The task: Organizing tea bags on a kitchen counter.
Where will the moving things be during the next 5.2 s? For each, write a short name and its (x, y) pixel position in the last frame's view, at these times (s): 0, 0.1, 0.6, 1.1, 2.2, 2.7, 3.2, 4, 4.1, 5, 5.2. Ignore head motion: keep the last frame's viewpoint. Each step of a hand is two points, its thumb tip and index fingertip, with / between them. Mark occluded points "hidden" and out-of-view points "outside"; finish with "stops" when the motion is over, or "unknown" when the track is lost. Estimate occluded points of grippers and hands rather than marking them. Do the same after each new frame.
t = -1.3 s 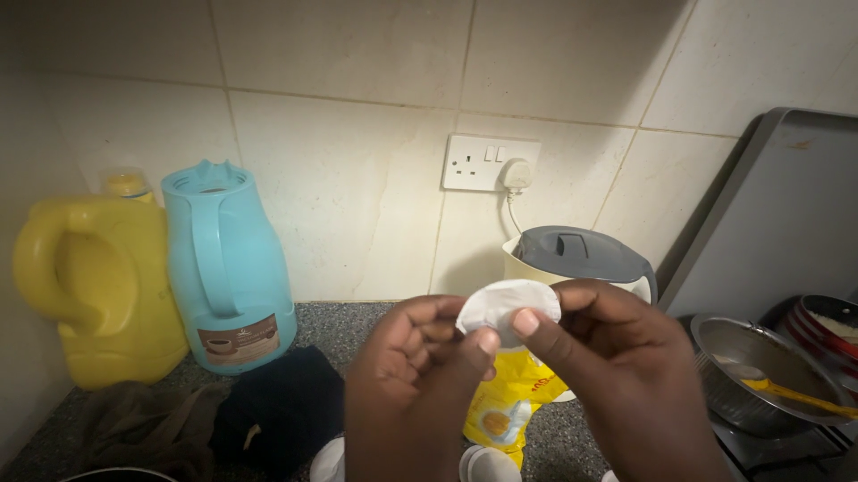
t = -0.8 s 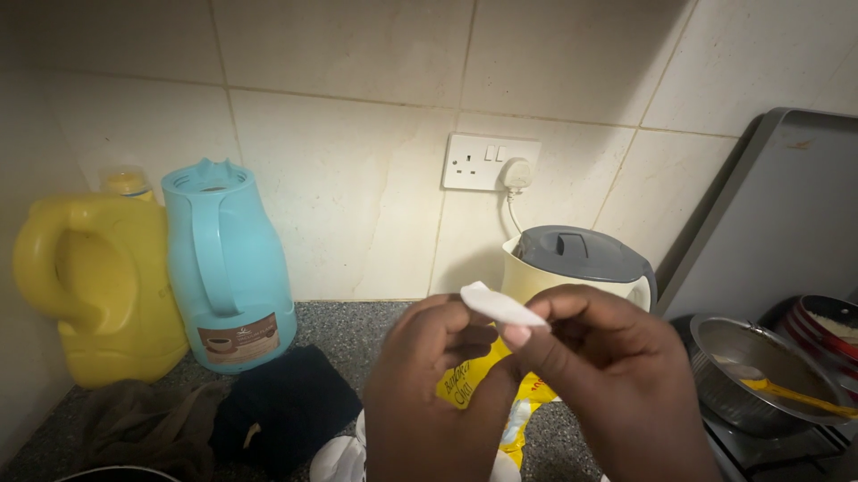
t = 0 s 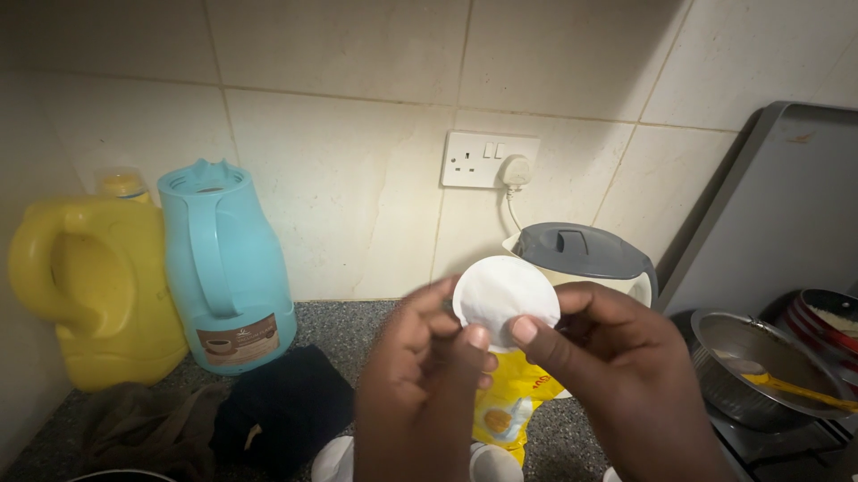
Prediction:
round white tea bag: (505, 300) (511, 298) (519, 290) (499, 297) (499, 293) (492, 303) (502, 303) (516, 302) (512, 309) (526, 309) (478, 309)
left hand: (480, 336)/(461, 291) (479, 336)/(446, 289) (504, 349)/(483, 307) (476, 329)/(478, 316) (477, 331)/(486, 324) (486, 339)/(496, 327) (493, 339)/(501, 331) (480, 335)/(487, 334) (479, 333)/(489, 327) (522, 361)/(495, 320) (497, 343)/(488, 320)
right hand: (531, 326)/(534, 307) (530, 329)/(532, 316) (522, 336)/(518, 319) (527, 332)/(536, 318) (525, 343)/(531, 293) (526, 339)/(537, 281) (525, 345)/(532, 281) (528, 342)/(525, 322) (523, 349)/(515, 331) (513, 351)/(508, 320) (506, 366)/(483, 336)

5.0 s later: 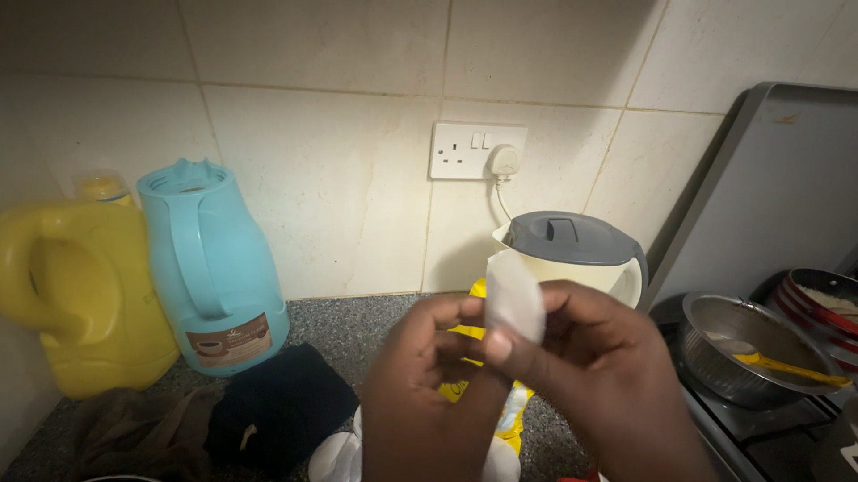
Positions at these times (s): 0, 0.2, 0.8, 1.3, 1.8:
round white tea bag: (513, 297) (465, 299) (479, 289) (492, 312) (467, 294)
left hand: (510, 349)/(483, 309) (485, 332)/(476, 310) (484, 332)/(493, 314) (481, 338)/(471, 320) (483, 342)/(486, 311)
right hand: (501, 340)/(496, 308) (494, 355)/(471, 325) (505, 334)/(511, 265) (499, 349)/(510, 333) (510, 333)/(489, 311)

